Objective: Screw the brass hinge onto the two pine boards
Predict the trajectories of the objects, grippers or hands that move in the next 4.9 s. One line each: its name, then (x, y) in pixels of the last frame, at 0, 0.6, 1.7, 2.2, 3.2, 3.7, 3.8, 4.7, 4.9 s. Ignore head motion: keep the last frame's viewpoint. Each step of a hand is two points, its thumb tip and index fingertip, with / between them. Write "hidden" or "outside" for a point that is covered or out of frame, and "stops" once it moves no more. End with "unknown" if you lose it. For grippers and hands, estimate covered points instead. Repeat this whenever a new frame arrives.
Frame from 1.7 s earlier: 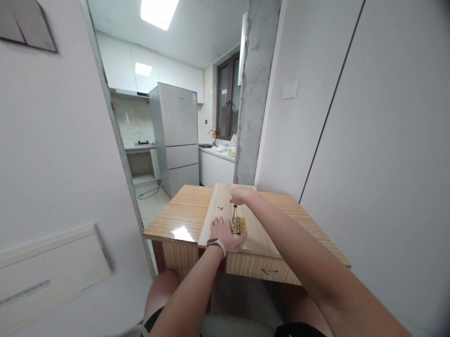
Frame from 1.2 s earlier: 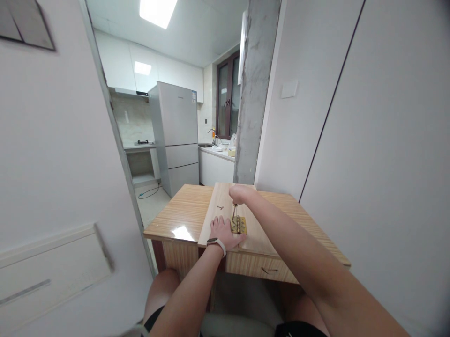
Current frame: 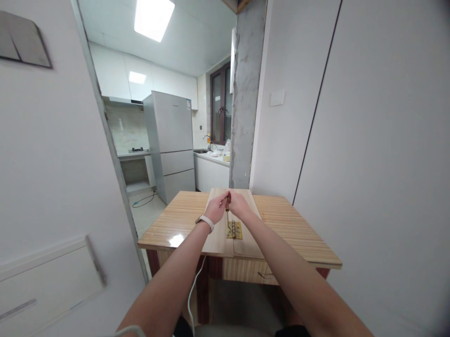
left hand: (226, 200)/(230, 192) (229, 201)/(233, 195) (233, 201)/(239, 196) stops
right hand: (226, 202)/(227, 198) (227, 235)/(229, 224) stops

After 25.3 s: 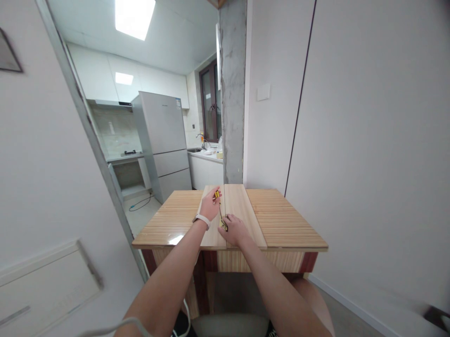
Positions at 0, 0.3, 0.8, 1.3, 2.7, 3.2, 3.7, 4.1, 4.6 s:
yellow and black screwdriver: (218, 200) (218, 200) (214, 196) hidden (209, 202) (224, 206) (225, 207) (236, 202) (237, 206)
right hand: (219, 228)/(222, 219) (220, 228)/(222, 219) (220, 228)/(222, 219) (219, 228)/(223, 218) (219, 227)/(222, 218) (227, 200)/(227, 209) (227, 201)/(227, 203) (239, 193)/(239, 195) (238, 199)/(240, 201)

